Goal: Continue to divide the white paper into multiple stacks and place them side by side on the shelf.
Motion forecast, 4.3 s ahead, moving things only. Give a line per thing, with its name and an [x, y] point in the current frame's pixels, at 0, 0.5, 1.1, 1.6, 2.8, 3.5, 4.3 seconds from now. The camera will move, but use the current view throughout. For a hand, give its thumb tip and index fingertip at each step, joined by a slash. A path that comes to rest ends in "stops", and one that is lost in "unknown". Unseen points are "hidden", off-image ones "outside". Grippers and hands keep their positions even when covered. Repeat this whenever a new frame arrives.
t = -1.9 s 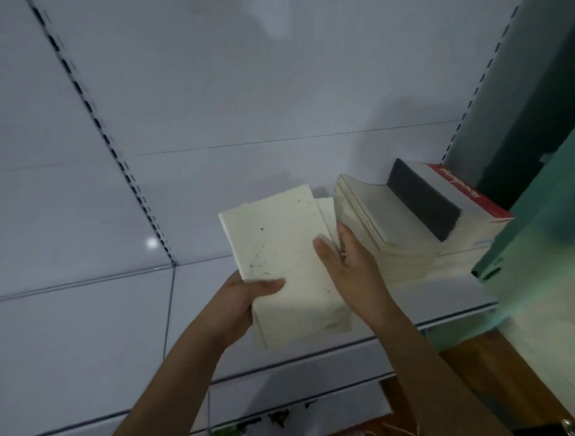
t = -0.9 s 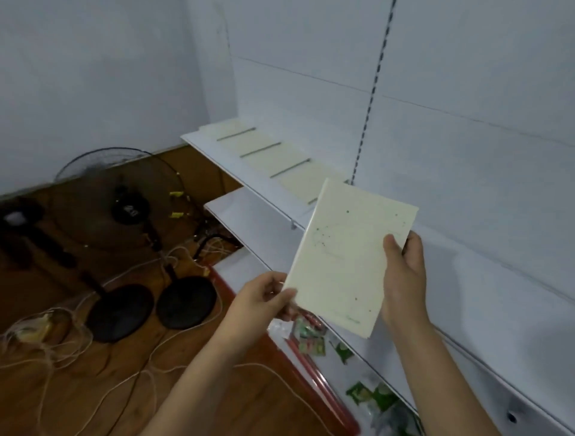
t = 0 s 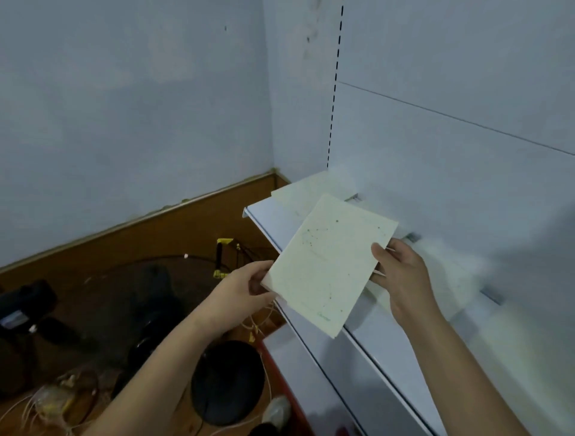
cream paper notebook bundle: [330, 263] [313, 186] [311, 191] stops
left hand: [278, 293]/[282, 261] [273, 196]/[276, 186] [279, 199]/[282, 191] [318, 170]/[325, 151] unknown
right hand: [375, 244]/[369, 238] [341, 178]/[335, 176] [340, 170]/[341, 173] [377, 157]/[385, 161] unknown

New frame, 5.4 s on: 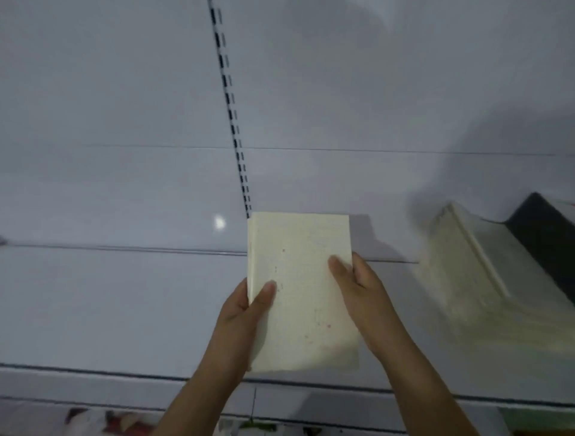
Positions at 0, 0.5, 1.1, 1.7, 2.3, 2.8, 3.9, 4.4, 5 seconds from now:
cream paper notebook bundle: [301, 291] [32, 347] outside outside outside outside hidden hidden hidden
left hand: [271, 282]/[279, 274] outside/[4, 387] outside outside outside outside outside outside [263, 425]/[291, 362]
right hand: [331, 256]/[324, 253] [92, 292]/[82, 291] outside outside outside outside outside outside [342, 337]/[402, 309]

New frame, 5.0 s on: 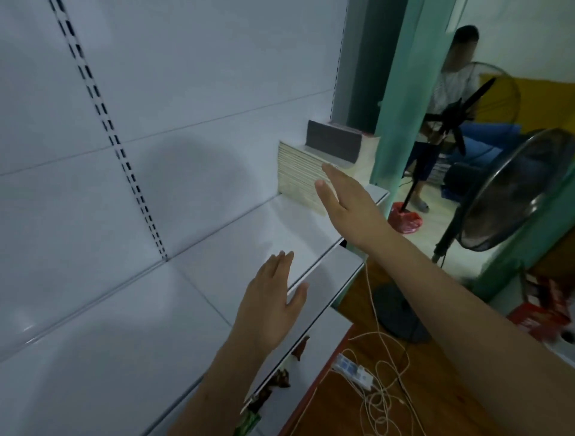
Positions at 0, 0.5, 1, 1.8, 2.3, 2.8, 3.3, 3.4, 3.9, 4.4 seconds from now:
cream paper notebook bundle: hidden [314, 147] [318, 135] [318, 164] [298, 224] [91, 429] hidden hidden hidden hidden
left hand: [304, 279]/[289, 246] [320, 210]/[306, 193] [299, 148]/[299, 154] [275, 168]/[288, 170] [258, 220]/[266, 225] outside unknown
right hand: [317, 181]/[324, 164] [308, 149]/[315, 144] [321, 147]/[319, 162] [327, 178]/[314, 177] [276, 191]/[266, 199] [73, 337]/[57, 343] unknown

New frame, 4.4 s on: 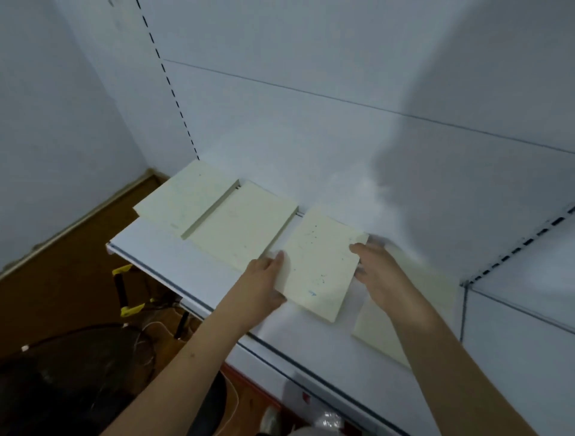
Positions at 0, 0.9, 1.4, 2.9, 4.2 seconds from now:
left hand: [288, 296]/[281, 246] [458, 386]/[446, 307] unknown
right hand: [344, 241]/[351, 241] outside unknown

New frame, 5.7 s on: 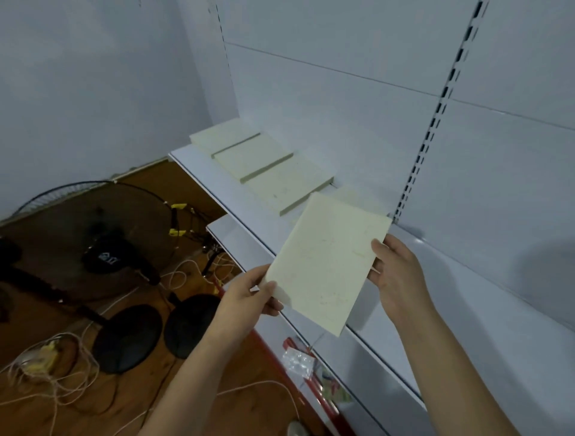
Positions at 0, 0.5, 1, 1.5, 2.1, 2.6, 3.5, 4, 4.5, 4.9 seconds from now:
cream paper notebook bundle: [329, 260] [335, 218] [338, 219] [342, 208] stops
left hand: [270, 280]/[277, 264] [304, 227]/[301, 199] [302, 228]/[315, 200] [419, 313]/[448, 274] unknown
right hand: [372, 243]/[365, 231] [364, 212]/[362, 217] [348, 207]/[373, 213] [522, 250]/outside unknown

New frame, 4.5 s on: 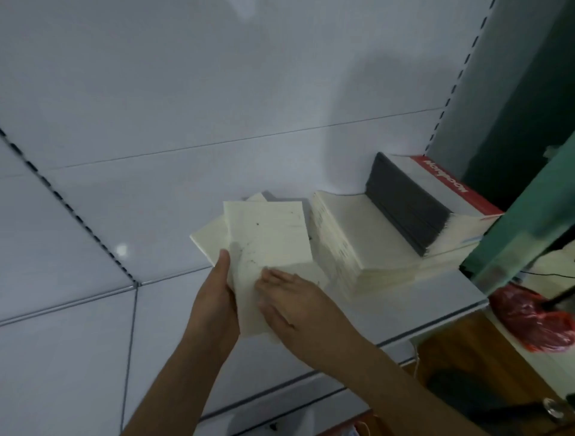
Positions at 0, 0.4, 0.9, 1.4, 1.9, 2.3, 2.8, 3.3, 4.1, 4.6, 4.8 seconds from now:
cream paper notebook bundle: [268, 265] [173, 328] outside hidden hidden hidden hidden hidden hidden hidden hidden
left hand: [230, 251]/[253, 249] [131, 330]/[148, 322] outside unknown
right hand: [263, 303]/[260, 290] [195, 271]/[201, 261] outside outside outside unknown

